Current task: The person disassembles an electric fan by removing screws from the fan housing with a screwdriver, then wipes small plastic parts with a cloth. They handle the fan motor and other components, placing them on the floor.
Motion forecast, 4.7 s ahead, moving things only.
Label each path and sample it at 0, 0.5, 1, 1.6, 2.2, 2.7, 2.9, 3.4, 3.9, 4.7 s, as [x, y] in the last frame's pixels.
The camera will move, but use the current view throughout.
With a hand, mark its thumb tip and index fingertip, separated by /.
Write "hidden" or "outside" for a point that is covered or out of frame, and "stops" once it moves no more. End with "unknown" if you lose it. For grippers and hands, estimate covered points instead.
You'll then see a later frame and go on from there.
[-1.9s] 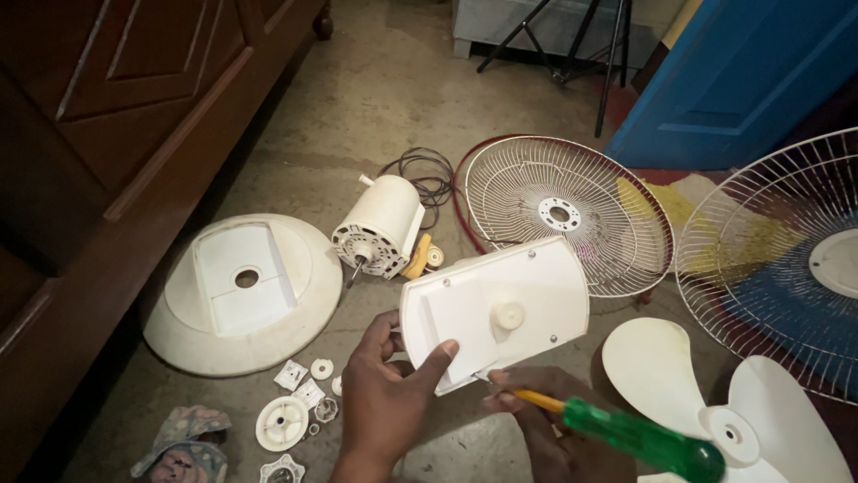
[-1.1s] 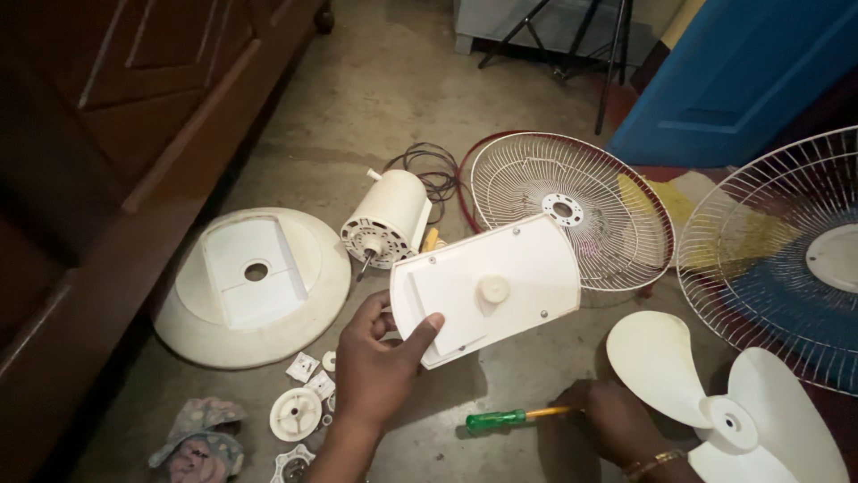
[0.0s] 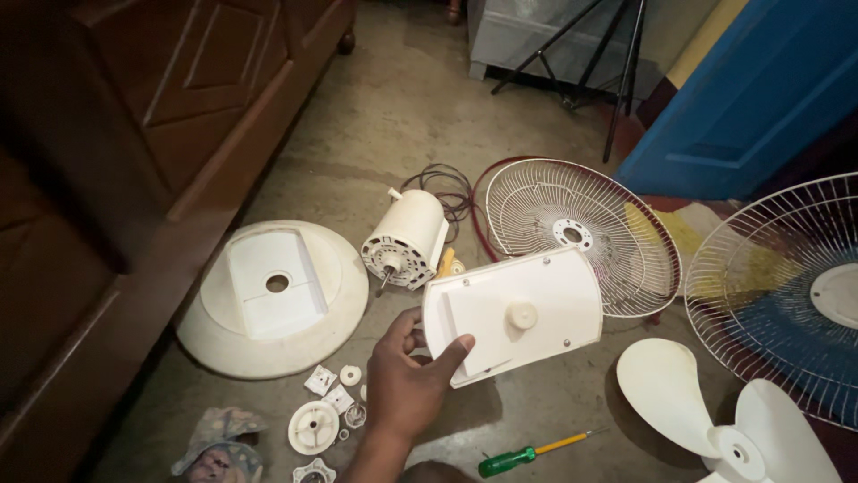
white fan stand housing with bottom plate: [512, 314] [506, 325] [507, 327] [506, 329] [508, 330] [512, 333] [513, 332] [515, 333] [522, 328] [530, 337]
green and yellow screwdriver: [536, 452] [536, 452] [536, 452] [536, 452] [536, 452] [536, 452] [536, 452] [536, 452] [530, 452] [658, 344]
left hand: [469, 342]/[443, 316] [475, 345]/[446, 316] [476, 344]/[450, 315] [479, 345]/[453, 318] [478, 347]/[453, 317] [481, 354]/[454, 317] [481, 352]/[456, 317] [482, 351]/[457, 317] [479, 356]/[451, 316] [488, 364]/[464, 323]
right hand: [434, 482]/[426, 472] [509, 291]/[513, 281] [491, 292]/[492, 282] [482, 285]/[492, 283] [490, 289]/[493, 284] [491, 293]/[504, 295] [496, 291]/[498, 291] [508, 276]/[509, 276] [550, 446]/[531, 431] [607, 329]/[608, 318]

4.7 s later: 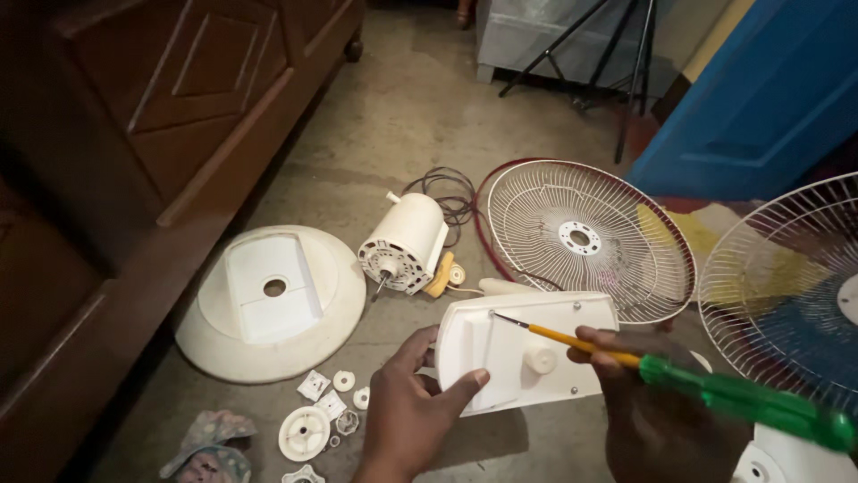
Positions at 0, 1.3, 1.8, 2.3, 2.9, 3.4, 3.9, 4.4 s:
green and yellow screwdriver: [646, 366] [646, 385] [628, 397] [630, 391] [639, 395] [638, 396] [633, 392] [616, 411]
right hand: [599, 344]/[601, 332] [599, 361]/[598, 354] [576, 375]/[589, 366] [576, 376]/[584, 357] [572, 363]/[587, 354] [569, 372]/[576, 355] [564, 371]/[567, 351] [553, 380]/[558, 365]

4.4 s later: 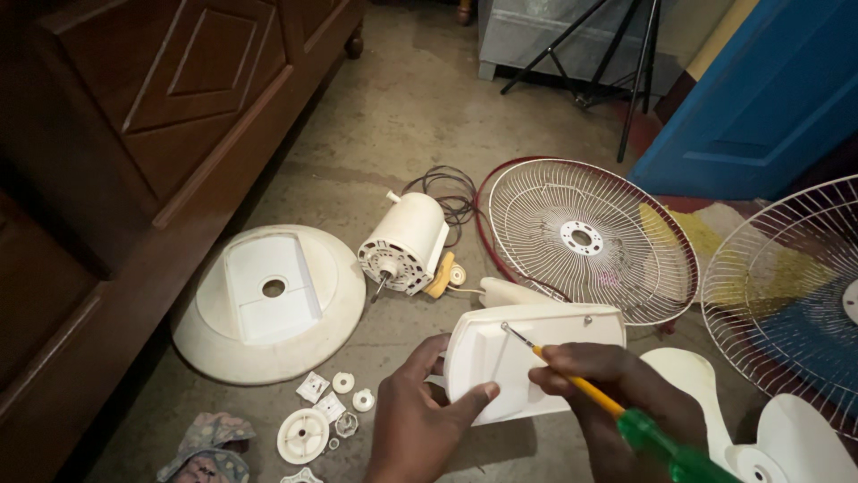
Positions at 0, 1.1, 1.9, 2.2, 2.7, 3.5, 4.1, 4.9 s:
white fan stand housing with bottom plate: [531, 357] [533, 360] [525, 357] [514, 350] [516, 336] [521, 325] stops
green and yellow screwdriver: [621, 415] [669, 407] [707, 422] [652, 441] [642, 440] [599, 423] stops
left hand: [493, 389]/[469, 339] [494, 393]/[469, 342] [466, 409]/[445, 369] [463, 411]/[436, 382] [478, 404]/[439, 383] [505, 374]/[518, 318] stops
right hand: [556, 381]/[561, 367] [575, 366]/[584, 367] [690, 371]/[698, 361] [643, 468]/[631, 443] [634, 455]/[620, 445] [607, 436]/[598, 435] stops

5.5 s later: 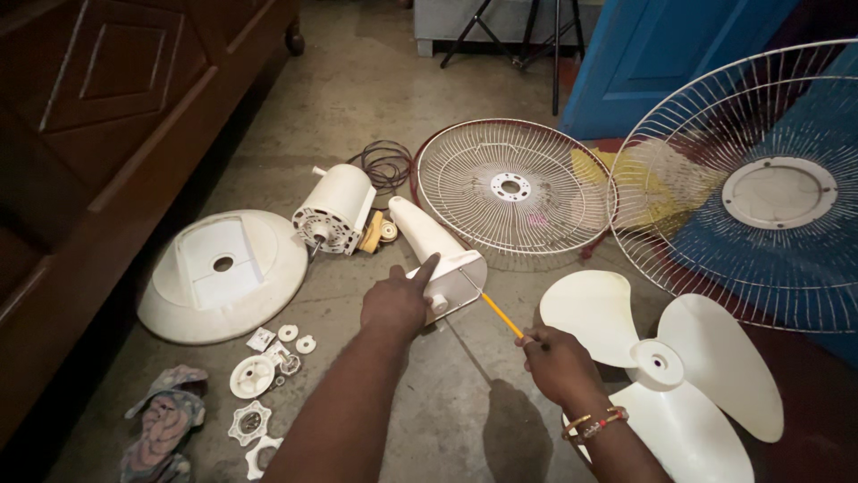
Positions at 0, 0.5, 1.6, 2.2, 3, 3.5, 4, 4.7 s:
left hand: [428, 303]/[435, 255] [428, 307]/[435, 255] [412, 314]/[437, 255] [411, 304]/[438, 254] [406, 302]/[438, 252] [407, 308]/[438, 253] [417, 324]/[437, 256] [407, 313]/[437, 254]
right hand: [526, 342]/[522, 347] [513, 352]/[542, 344] [522, 344]/[542, 349] [518, 341]/[533, 350] [521, 347]/[537, 351] [531, 340]/[545, 344] [523, 342]/[532, 343] [519, 345]/[526, 356]

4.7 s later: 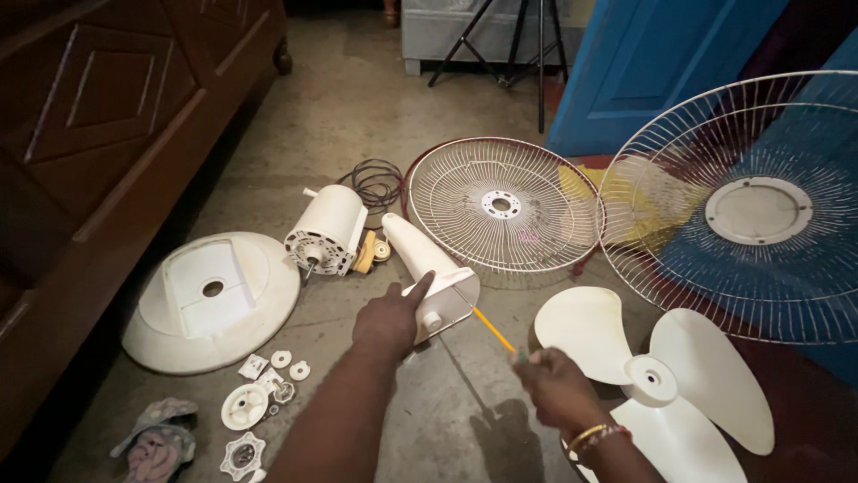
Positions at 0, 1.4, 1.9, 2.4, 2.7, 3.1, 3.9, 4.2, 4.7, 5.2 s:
green and yellow screwdriver: [513, 352] [519, 356] [519, 376] stops
right hand: [515, 362]/[523, 372] [531, 363]/[521, 372] [525, 382]/[527, 381] [521, 379]/[524, 377] [521, 379]/[524, 376] [520, 377]/[523, 375] [523, 381]/[533, 391] [517, 386]/[534, 391] [514, 385]/[522, 397] [520, 390]/[528, 395]

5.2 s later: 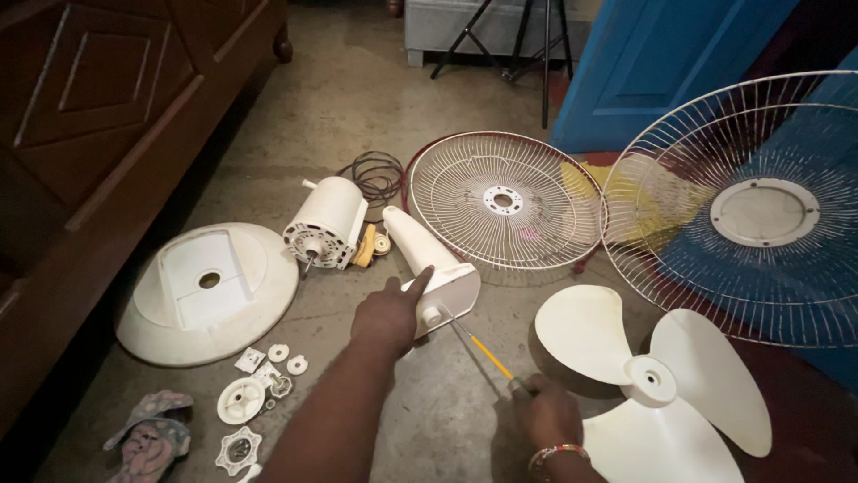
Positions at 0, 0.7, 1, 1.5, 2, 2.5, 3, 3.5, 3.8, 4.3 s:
green and yellow screwdriver: [509, 377] [506, 378] [499, 377] [502, 379] [500, 380] [513, 371] [509, 374] [508, 370] [503, 372] [478, 384]
left hand: [414, 338]/[431, 269] [413, 337]/[433, 267] [413, 336]/[432, 269] [407, 332]/[433, 267] [405, 328]/[432, 266] [412, 332]/[433, 267] [406, 337]/[437, 272] [404, 345]/[426, 269] [412, 343]/[428, 268] [405, 331]/[389, 302]
right hand: [516, 390]/[524, 395] [506, 388]/[522, 393] [503, 386]/[506, 393] [499, 388]/[514, 391] [500, 388]/[509, 394] [514, 381]/[527, 381] [504, 378]/[515, 391] [513, 366]/[515, 382] [510, 370]/[502, 388] [483, 393]/[487, 388]

